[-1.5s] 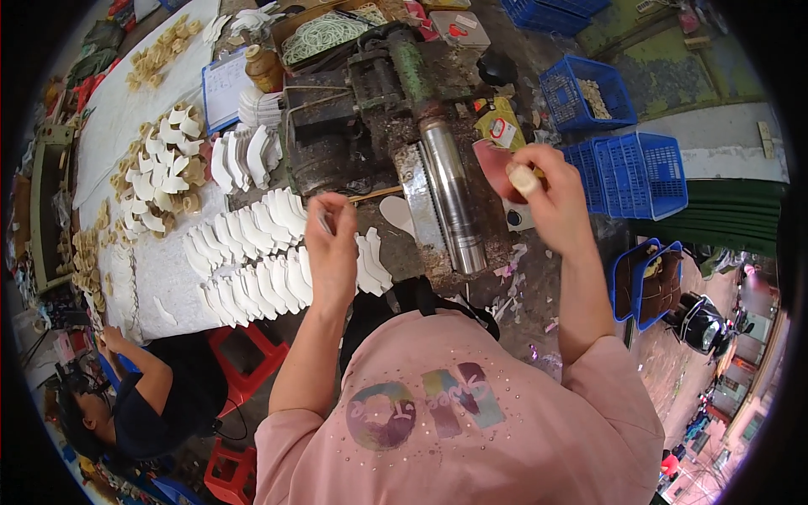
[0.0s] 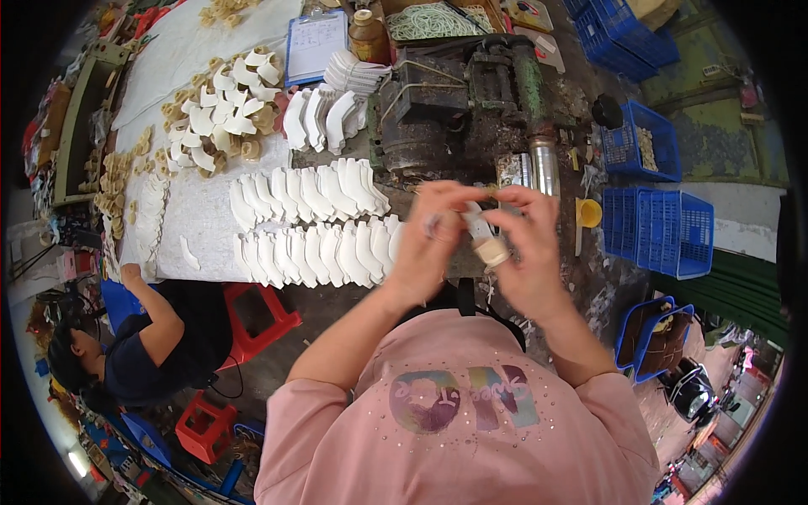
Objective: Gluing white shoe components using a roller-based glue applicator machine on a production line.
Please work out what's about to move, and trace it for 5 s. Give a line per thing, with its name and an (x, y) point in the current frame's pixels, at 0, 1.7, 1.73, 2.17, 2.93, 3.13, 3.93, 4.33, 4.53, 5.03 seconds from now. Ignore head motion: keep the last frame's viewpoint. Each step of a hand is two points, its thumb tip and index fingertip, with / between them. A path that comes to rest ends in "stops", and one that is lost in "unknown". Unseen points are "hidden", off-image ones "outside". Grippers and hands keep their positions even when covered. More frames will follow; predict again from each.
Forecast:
thin stack of curved white-and-pink shoe pieces: (433, 226) hidden hidden (350, 195) (492, 236) (495, 240) (487, 223) (308, 192) (314, 190) (331, 186)
curved white-and-pink shoe piece: (476, 222) (310, 189) (313, 188) hidden hidden hidden hidden hidden hidden hidden
curved white-and-pink shoe piece: hidden hidden hidden hidden (520, 252) (525, 235) (519, 215) (340, 180) (284, 180) (284, 190)
left hand: (448, 210)/(472, 197) (314, 204)/(314, 199) (320, 209)/(319, 204) (360, 190)/(368, 175) (510, 225)/(529, 185) (518, 228)/(533, 188) (504, 224)/(499, 211) (321, 187)/(316, 185) (290, 197)/(288, 193) (331, 190)/(339, 179)
right hand: (491, 236)/(492, 213) (581, 204)/(581, 191) (581, 204)/(582, 189) (566, 209)/(569, 193) (493, 244)/(500, 216) (496, 247)/(506, 224) (562, 215)/(555, 208) (588, 206)/(586, 194) (589, 205)/(587, 196) (565, 206)/(566, 190)

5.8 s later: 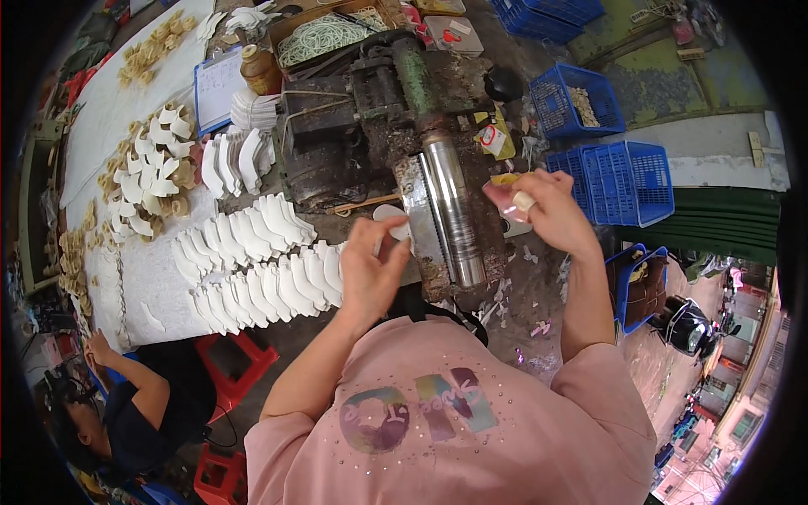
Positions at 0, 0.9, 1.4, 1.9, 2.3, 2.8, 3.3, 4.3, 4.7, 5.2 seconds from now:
thin stack of curved white-and-pink shoe pieces: hidden hidden hidden (351, 251) (382, 240) (405, 232) hidden hidden hidden hidden
curved white-and-pink shoe piece: (504, 199) (200, 237) (204, 235) (174, 266) hidden hidden hidden hidden hidden hidden
curved white-and-pink shoe piece: hidden hidden hidden hidden (486, 203) (435, 233) (184, 234) hidden hidden hidden
curved white-and-pink shoe piece: hidden hidden hidden hidden hidden hidden hidden (422, 214) (479, 225) (207, 236)
left hand: (403, 242)/(401, 219) (211, 248)/(208, 248) (222, 244)/(219, 238) (357, 243)/(401, 200) (348, 190)/(352, 206) (417, 225)/(409, 216) (196, 246)/(191, 246) (358, 225)/(360, 193) (423, 231)/(418, 212) (207, 237)/(201, 233)
right hand: (523, 205)/(513, 198) (523, 179)/(522, 157) (518, 177)/(513, 158) (382, 247)/(373, 228) (497, 213)/(494, 210) (492, 199)/(486, 190) (514, 187)/(512, 176) (451, 208)/(449, 201) (487, 216)/(478, 210) (525, 187)/(519, 174)

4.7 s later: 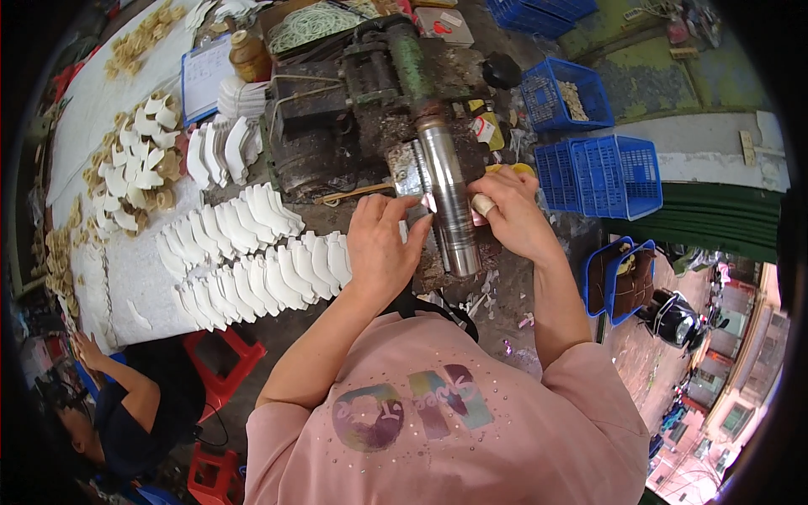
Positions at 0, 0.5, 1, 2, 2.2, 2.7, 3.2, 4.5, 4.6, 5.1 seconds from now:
thick stack of curved white-and-pink shoe pieces: (199, 157) (199, 157) (199, 157) (199, 159) (198, 158) (194, 162) (157, 174) (313, 310) (314, 305) (338, 301)
curved white-and-pink shoe piece: (477, 215) (193, 227) (165, 250) (164, 255) (164, 255) (164, 255) (164, 255) hidden hidden hidden
left hand: (418, 221)/(414, 201) (193, 228)/(187, 224) (190, 268)/(188, 260) (214, 160)/(216, 167) (212, 162)/(215, 166) (201, 168)/(204, 170) (166, 190)/(177, 171) (286, 264)/(315, 212) (301, 263)/(326, 215) (326, 275)/(336, 214)
right hand: (483, 206)/(474, 201) (520, 179)/(514, 165) (520, 176)/(517, 164) (538, 209)/(538, 199) (534, 202)/(534, 193) (531, 203)/(531, 192) (526, 191)/(531, 173) (353, 307)/(343, 257) (355, 307)/(346, 259) (363, 294)/(369, 232)

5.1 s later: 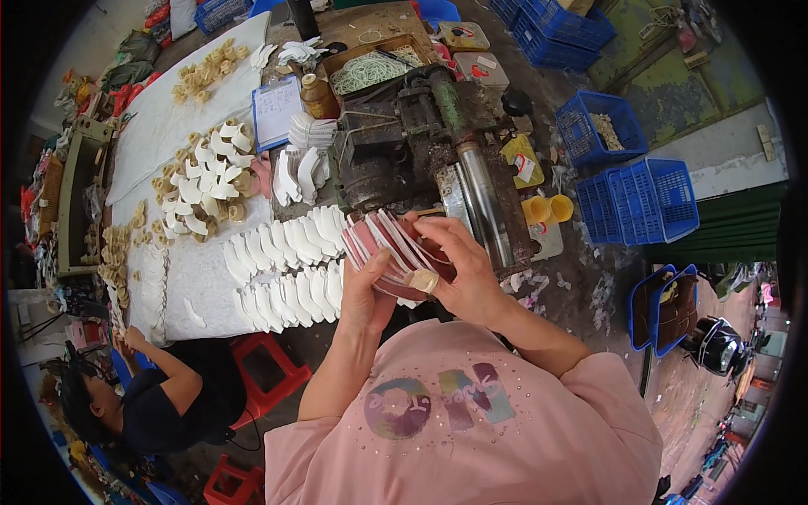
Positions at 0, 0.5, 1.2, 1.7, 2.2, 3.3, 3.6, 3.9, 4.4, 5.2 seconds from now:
thick stack of curved white-and-pink shoe pieces: (393, 252) (389, 242) (382, 243) (378, 245) (392, 250) (455, 258) (410, 255) (387, 286) (399, 295) (406, 249)
curved white-and-pink shoe piece: hidden hidden (407, 233) (405, 238) (413, 219) (507, 227) (448, 235) (408, 276) (410, 271) hidden
left hand: (384, 253)/(392, 217) (393, 244)/(394, 209) (394, 248)/(383, 210) (403, 256)/(383, 217) (415, 260)/(398, 221) (447, 280)/(461, 232) (416, 277)/(412, 235) (380, 305)/(384, 277) (397, 317)/(399, 289) (445, 264)/(410, 222)
right hand: (411, 277)/(417, 224) (413, 268)/(412, 222) (424, 254)/(422, 226) (420, 243)/(425, 236) (425, 229)/(428, 227) (511, 214)/(504, 209) (516, 198)/(514, 185) (516, 196)/(513, 181) (516, 202)/(514, 186) (451, 248)/(454, 244)

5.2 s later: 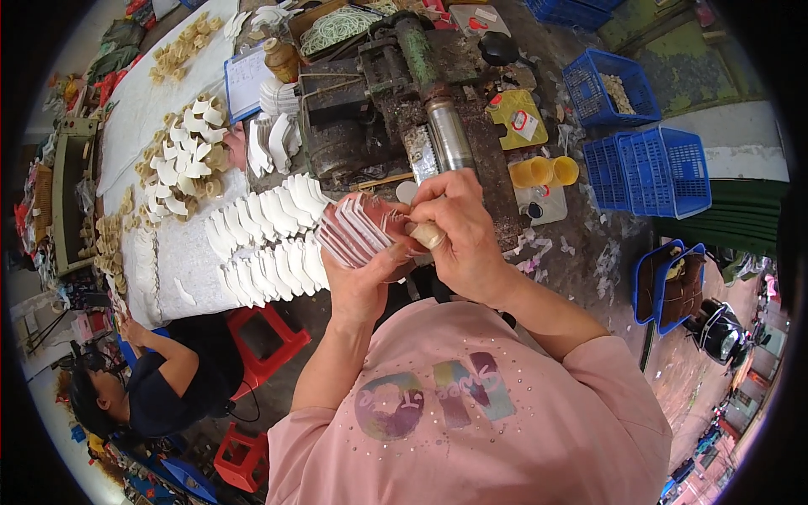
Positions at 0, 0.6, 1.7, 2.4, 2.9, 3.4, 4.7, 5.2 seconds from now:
thick stack of curved white-and-pink shoe pieces: (359, 231) (335, 221) (331, 297) (341, 231) (359, 221) (349, 219) (329, 255) (350, 282)
curved white-and-pink shoe piece: (396, 226) (464, 196) (357, 263) hidden hidden hidden hidden hidden
curved white-and-pink shoe piece: hidden hidden hidden (385, 232) (399, 223) (387, 212) (332, 239) hidden
left hand: (403, 250)/(367, 197) (367, 220)/(343, 192) (360, 292)/(368, 265) (382, 253)/(356, 197) (401, 241)/(368, 189) (395, 235)/(359, 184) (325, 276)/(324, 241) (339, 299)/(344, 270)
right hand: (415, 228)/(416, 224) (475, 194)/(475, 187) unknown

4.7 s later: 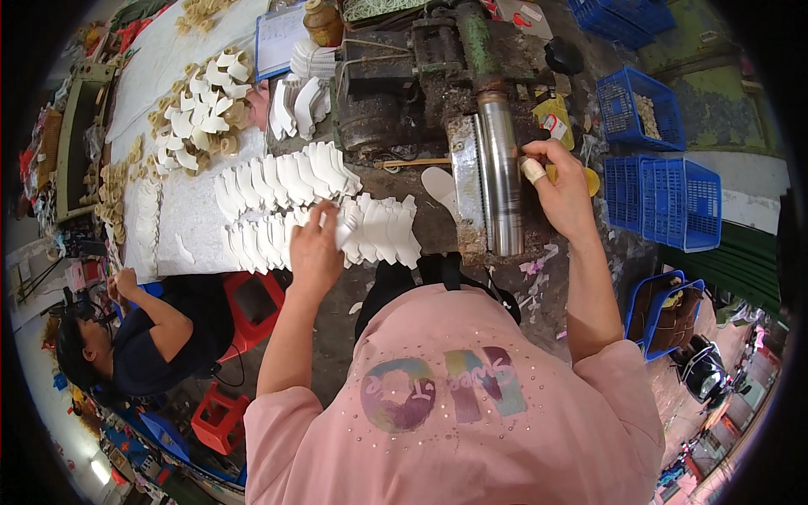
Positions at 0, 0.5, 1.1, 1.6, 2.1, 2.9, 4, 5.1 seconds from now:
thick stack of curved white-and-pink shoe pieces: (343, 231) (362, 261) (372, 210) (371, 203) (397, 199) (434, 229) (357, 250) (362, 206)
curved white-and-pink shoe piece: hidden hidden (415, 208) (412, 201) (539, 164) (465, 185) (352, 218) hidden
left hand: (336, 252)/(341, 216) (348, 277)/(358, 249) (427, 236)/(389, 174) (423, 229)/(386, 164) (404, 217)/(404, 171) (433, 259)/(444, 200) (348, 270)/(358, 233) (410, 232)/(370, 166)
right hand: (527, 165)/(528, 152) (535, 167)/(535, 152) (434, 223)/(434, 211) (433, 229)/(431, 204) (551, 164)/(555, 162) (526, 163)/(527, 148) (534, 165)/(534, 149) (418, 228)/(429, 215)

